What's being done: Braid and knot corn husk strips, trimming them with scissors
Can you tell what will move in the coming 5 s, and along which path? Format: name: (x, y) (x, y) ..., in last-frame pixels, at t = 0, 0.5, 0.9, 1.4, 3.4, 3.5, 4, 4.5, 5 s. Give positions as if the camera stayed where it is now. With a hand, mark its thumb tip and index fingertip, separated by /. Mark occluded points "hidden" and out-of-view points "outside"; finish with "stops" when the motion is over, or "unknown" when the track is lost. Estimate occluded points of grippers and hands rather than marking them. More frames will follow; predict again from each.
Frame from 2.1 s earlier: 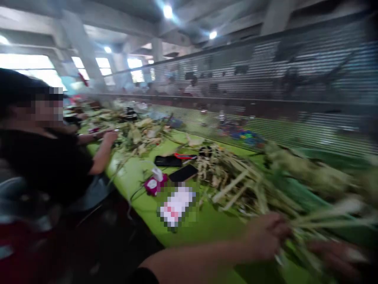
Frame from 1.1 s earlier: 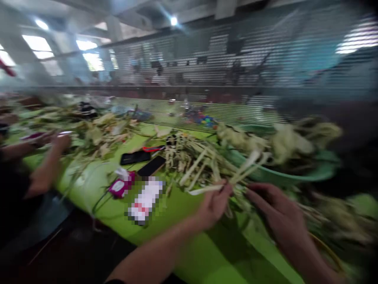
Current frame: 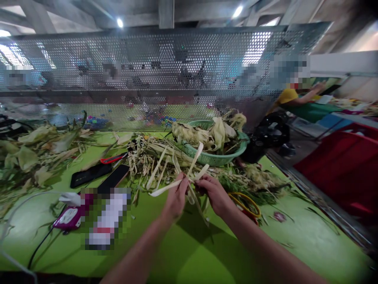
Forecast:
braided corn husk strips: (190, 180) (193, 180) (197, 180) (202, 192) (159, 179) (173, 170) (182, 172) stops
left hand: (188, 178)/(190, 183) (191, 179)/(192, 182) (195, 183)/(196, 185) (206, 193)/(208, 179) unknown
right hand: (196, 182)/(196, 185) (192, 180)/(193, 188) (202, 174)/(201, 173) (196, 180)/(200, 182) (160, 208)/(154, 205) (190, 178)/(188, 174) (188, 168)/(185, 167) (187, 176)/(187, 180) (194, 176)/(188, 174)

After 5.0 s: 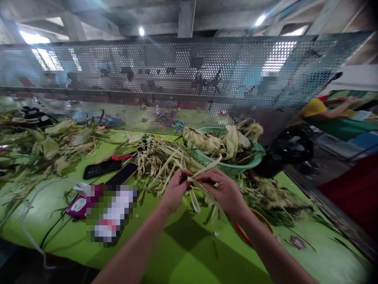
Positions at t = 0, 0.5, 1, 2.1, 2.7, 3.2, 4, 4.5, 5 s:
left hand: (191, 181)/(191, 177) (192, 179)/(193, 180) (193, 180)/(194, 180) (194, 182)/(189, 175) (196, 184)/(194, 179) (195, 183)/(191, 179) (196, 185)/(191, 181) (196, 194)/(197, 180) (193, 184)/(193, 177)
right hand: (203, 183)/(197, 181) (198, 186)/(193, 185) (198, 182)/(197, 184) (195, 187)/(191, 183) (198, 182)/(197, 182) (197, 182)/(196, 181) (202, 179)/(200, 180) (197, 186)/(194, 186) (202, 181)/(202, 180)

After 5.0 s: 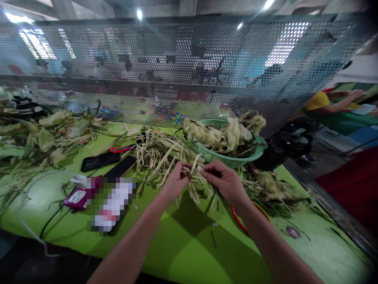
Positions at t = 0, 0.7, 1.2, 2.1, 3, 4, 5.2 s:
braided corn husk strips: (194, 171) (199, 177) (195, 183) (199, 183) (200, 185) (199, 175) (199, 179)
red and yellow handled scissors: (250, 215) (250, 215) (249, 215) hidden (261, 216) (268, 222) (268, 222)
left hand: (193, 177)/(193, 170) (201, 178)/(201, 180) (199, 181)/(196, 184) (200, 185)/(199, 188) (202, 186)/(201, 189) (196, 179)/(196, 171) (198, 185)/(196, 175)
right hand: (202, 173)/(202, 172) (204, 172)/(209, 175) (250, 208)/(243, 199) unknown

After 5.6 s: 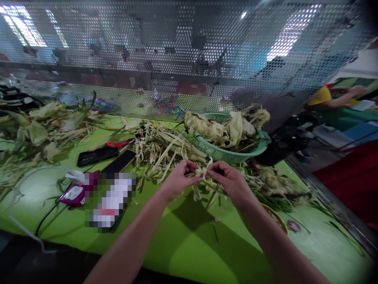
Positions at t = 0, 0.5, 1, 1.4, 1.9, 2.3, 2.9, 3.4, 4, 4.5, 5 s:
braided corn husk strips: (203, 173) (202, 174) (201, 175) (202, 173) (201, 170) (202, 169) (197, 172) (197, 172) (201, 171) (191, 170) (191, 167)
left hand: (204, 179)/(196, 169) (203, 178)/(199, 172) (203, 177)/(198, 173) (203, 175)/(200, 172) (201, 174)/(199, 170) (199, 171)/(199, 168) (201, 172)/(196, 171) (200, 174)/(195, 173) (202, 172)/(197, 172) (195, 168)/(191, 166) (194, 168)/(192, 164)
right hand: (208, 171)/(209, 172) (207, 174)/(207, 176) (206, 173)/(205, 176) (208, 171)/(208, 174) (206, 170)/(207, 172) (208, 169)/(208, 171) (204, 171)/(203, 172) (204, 171)/(203, 172) (207, 169)/(206, 166) (199, 177)/(195, 172) (193, 177)/(195, 177)

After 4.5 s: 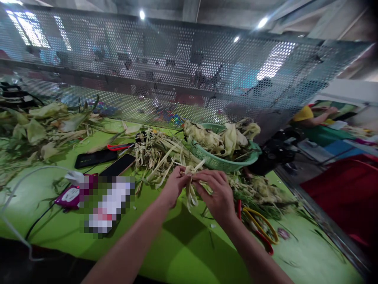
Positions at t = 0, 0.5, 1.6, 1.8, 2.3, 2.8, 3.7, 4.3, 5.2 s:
braided corn husk strips: (190, 175) (190, 173) (186, 172) (195, 177) (196, 178) (201, 181) (207, 189) (195, 179) (199, 178)
left hand: (193, 174)/(189, 172) (192, 174)/(191, 170) (189, 168)/(190, 167) (196, 173)/(196, 173) (194, 171)/(192, 179) (201, 178)/(204, 183) (210, 196)/(208, 203) (196, 174)/(196, 176) (199, 178)/(197, 173)
right hand: (197, 182)/(194, 177) (191, 182)/(193, 183) (192, 190)/(195, 193) (202, 177)/(200, 181) (205, 178)/(206, 183) (208, 177)/(204, 178) (205, 182)/(207, 184) (205, 183)/(204, 183) (205, 183)/(207, 183)

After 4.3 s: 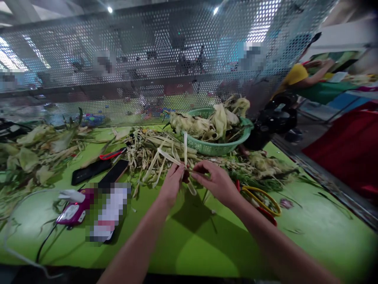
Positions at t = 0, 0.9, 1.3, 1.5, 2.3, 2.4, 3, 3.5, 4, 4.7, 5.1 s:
braided corn husk strips: (186, 170) (190, 169) (190, 171) (189, 171) (189, 168) (190, 169) (193, 172) (196, 176) (190, 172) (185, 170) (188, 173)
left hand: (185, 166)/(187, 167) (189, 169)/(188, 164) (192, 171)/(189, 167) (190, 170)/(189, 168) (188, 167)/(188, 168) (189, 167)/(190, 170) (194, 173)/(191, 177) (199, 178)/(197, 179) (190, 170)/(189, 171) (188, 168)/(186, 172) (192, 171)/(188, 174)
right hand: (195, 173)/(195, 172) (196, 172)/(199, 172) (195, 177)/(193, 178) (194, 177)/(193, 180) (196, 171)/(194, 170) (196, 171)/(195, 173) (197, 170)/(194, 170) (198, 168)/(197, 171) (203, 163)/(203, 159) (191, 180)/(189, 176) (195, 182)/(191, 182)

